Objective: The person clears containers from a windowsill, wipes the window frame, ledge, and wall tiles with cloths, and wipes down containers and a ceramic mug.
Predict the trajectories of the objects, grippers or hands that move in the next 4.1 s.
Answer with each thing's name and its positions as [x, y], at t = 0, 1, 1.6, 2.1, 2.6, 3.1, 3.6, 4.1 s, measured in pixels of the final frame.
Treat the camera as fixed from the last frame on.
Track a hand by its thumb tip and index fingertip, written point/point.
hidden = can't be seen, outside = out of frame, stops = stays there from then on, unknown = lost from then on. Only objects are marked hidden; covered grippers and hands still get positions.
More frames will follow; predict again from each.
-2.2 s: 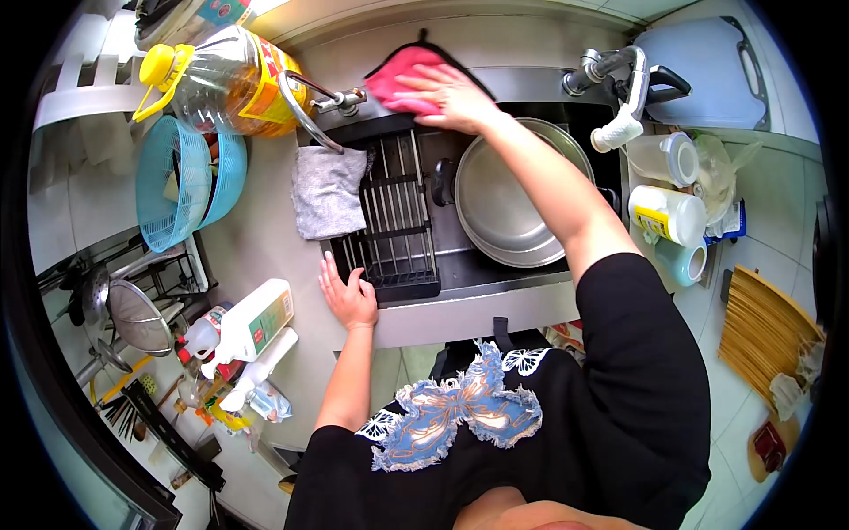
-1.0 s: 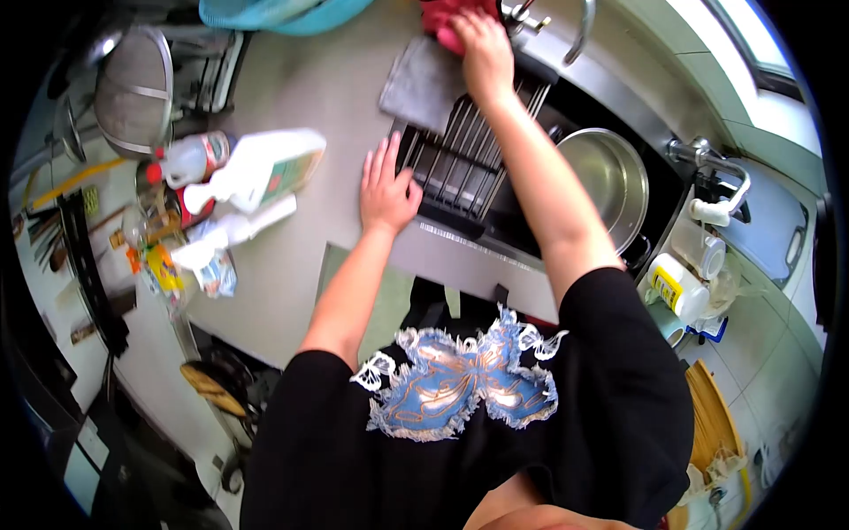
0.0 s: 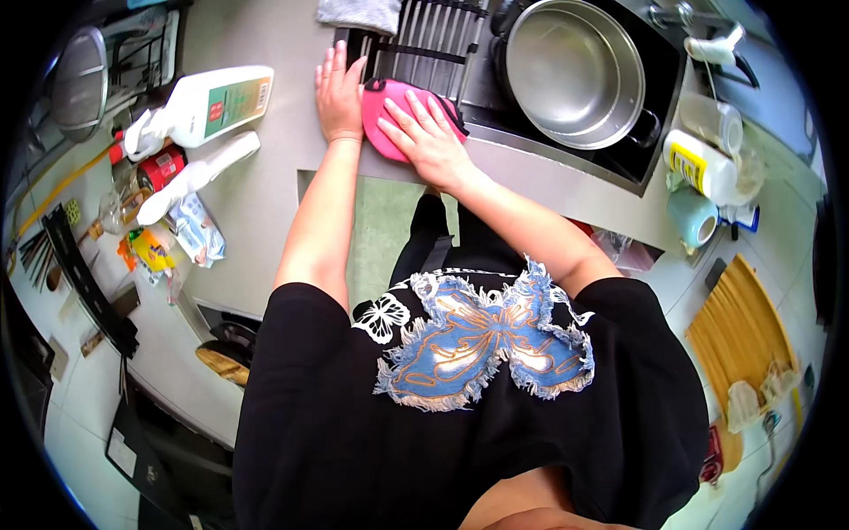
pink cloth with black trim: [405, 119] [549, 132] [580, 70] hidden hidden hidden hidden hidden
left hand: [361, 79]/[363, 56] [336, 42]/[328, 23] [557, 34]/[601, 29] unknown
right hand: [407, 143]/[384, 119] [569, 146]/[564, 130] [686, 136]/[720, 93] unknown

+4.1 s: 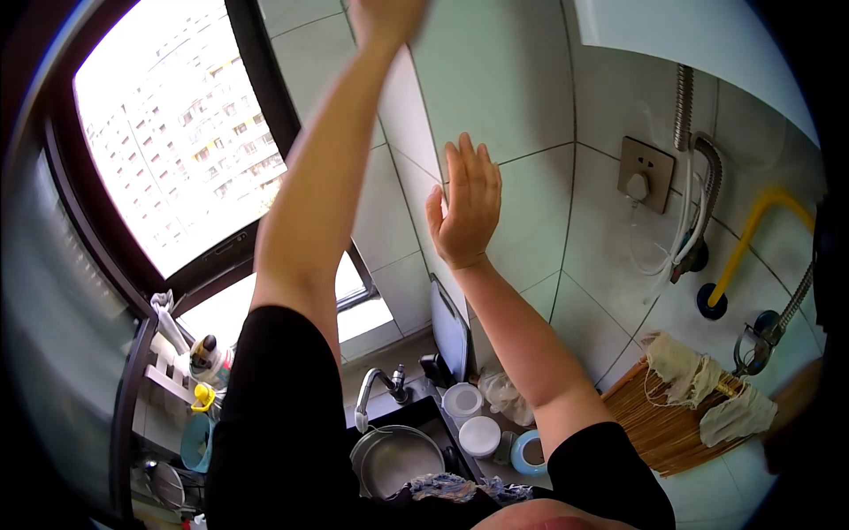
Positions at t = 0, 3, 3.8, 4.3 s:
left hand: outside [235, 402]/[259, 397] [297, 526]/[313, 519] outside/[318, 522]
right hand: [444, 184]/[451, 147] [400, 190]/[424, 147] [299, 485]/[277, 436] outside

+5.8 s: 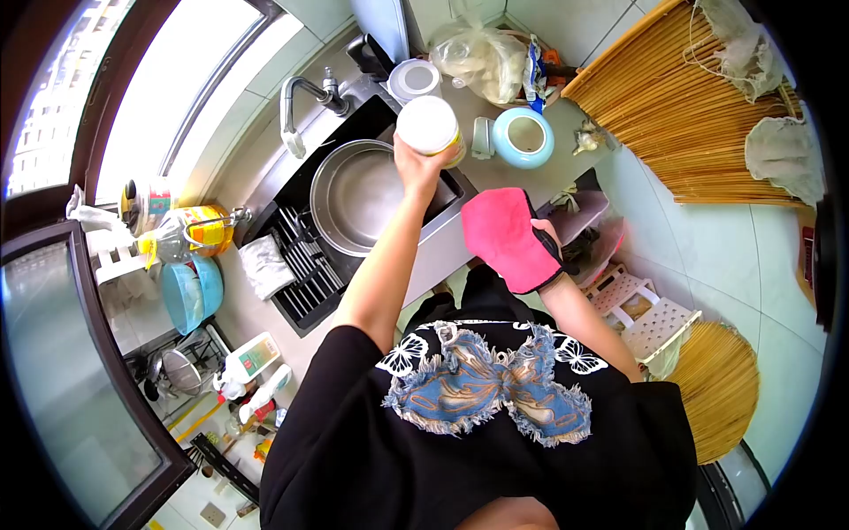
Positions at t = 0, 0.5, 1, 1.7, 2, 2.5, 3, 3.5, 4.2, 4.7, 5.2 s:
pink cloth with black trim: [508, 238] [309, 225] [317, 270] [449, 195] [456, 200] [456, 201] [456, 200] [456, 200] [457, 202] [457, 200] [452, 206]
white canister with yellow label: [430, 130] [284, 246] [240, 300] [204, 184] [215, 99] [253, 26] [255, 20] [264, 19] stops
clear plastic container with lid: [414, 81] [414, 81] [414, 81] [414, 81] [414, 81] [414, 81] [414, 81] [414, 81] [416, 84] [341, 88] [195, 117]
left hand: [453, 146]/[413, 123] [321, 265]/[292, 234] [258, 321]/[225, 297] [197, 191]/[173, 185] [208, 91]/[192, 97] [255, 21]/[239, 33] [262, 16]/[257, 25] [252, 26]/[229, 28] [437, 101]/[402, 77] [351, 108]/[332, 78] [201, 121]/[192, 115]
right hand: [538, 218]/[503, 208] [323, 241]/[311, 215] [307, 244]/[292, 264] [450, 208]/[456, 193] [456, 221]/[448, 199] stops

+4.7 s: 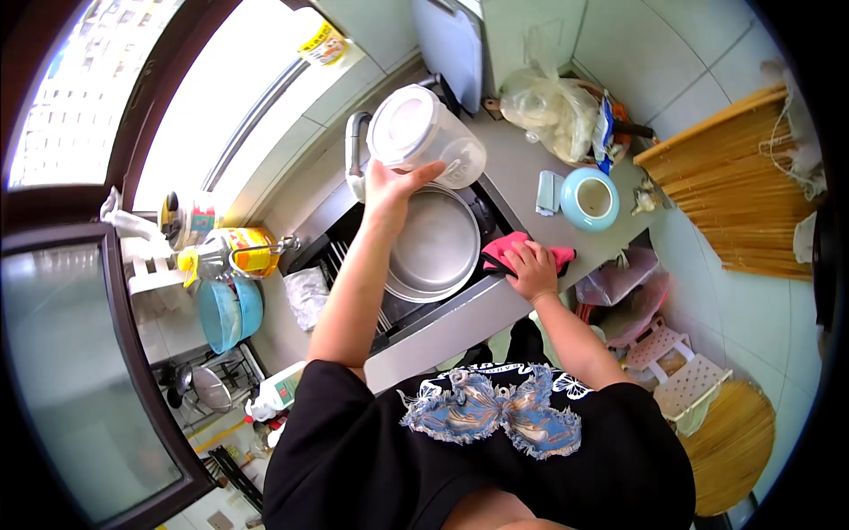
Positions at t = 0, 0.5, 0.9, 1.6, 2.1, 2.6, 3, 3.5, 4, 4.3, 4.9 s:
pink cloth with black trim: [517, 253] [512, 258] [510, 259] [507, 264] [514, 262] [532, 263] [522, 254] [558, 263] [539, 255] [451, 305] [389, 283]
clear plastic container with lid: [424, 136] [253, 143] [216, 181] [207, 193] [215, 187] hidden hidden hidden hidden hidden hidden
light blue ceramic jar: [589, 199] [589, 199] [589, 199] [589, 199] [589, 199] [589, 199] [589, 199] [597, 209] [488, 236] [396, 268] [391, 364]
left hand: [442, 165]/[417, 125] [265, 151]/[251, 140] [220, 171]/[211, 173] [209, 193]/[204, 196] [210, 191]/[205, 195] [540, 229]/[533, 173] [601, 251]/[606, 191] [591, 243]/[593, 218] [493, 280]/[469, 247] [436, 308]/[406, 288] [400, 406]/[372, 389]
right hand: [509, 275]/[508, 252] [509, 276]/[504, 255] [508, 278]/[502, 257] [503, 284]/[498, 260] [513, 285]/[510, 259] [515, 285]/[516, 261] [510, 277]/[516, 251] [512, 275]/[518, 251] [548, 258]/[545, 243] [459, 350]/[451, 316] [392, 275]/[368, 290]

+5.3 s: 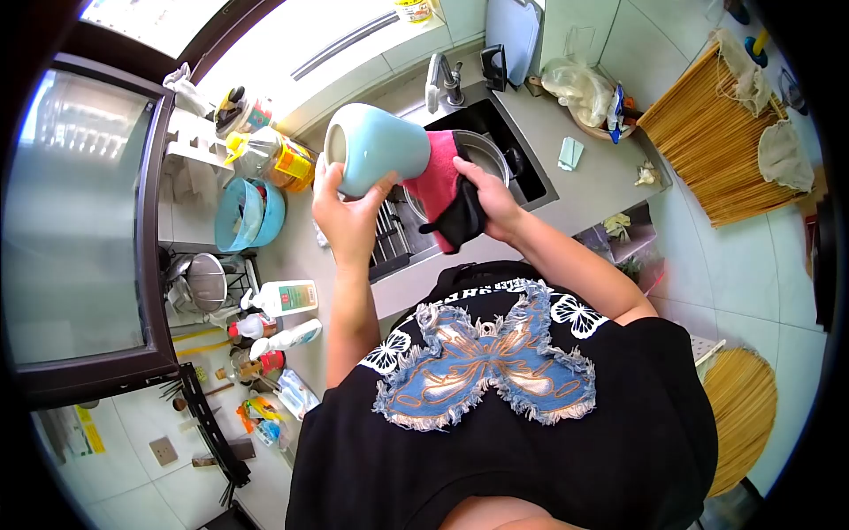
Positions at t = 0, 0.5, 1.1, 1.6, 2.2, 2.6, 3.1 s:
pink cloth with black trim: [444, 188] [448, 183] [467, 198] [449, 210] [385, 181] [393, 147] [443, 216]
light blue ceramic jar: [377, 148] [368, 149] [410, 181] [407, 173] [362, 161] [396, 198] [394, 182]
left hand: [394, 177]/[364, 175] [391, 179]/[360, 172] [394, 231]/[377, 198] [401, 221]/[394, 177] [398, 197]/[370, 166] [410, 236]/[392, 202] [407, 213]/[385, 195]
right hand: [458, 155]/[429, 165] [461, 153]/[440, 160] [421, 138]/[402, 158] [438, 146]/[404, 161] [401, 226]/[374, 195] [386, 145]/[387, 148] [440, 170]/[410, 181]

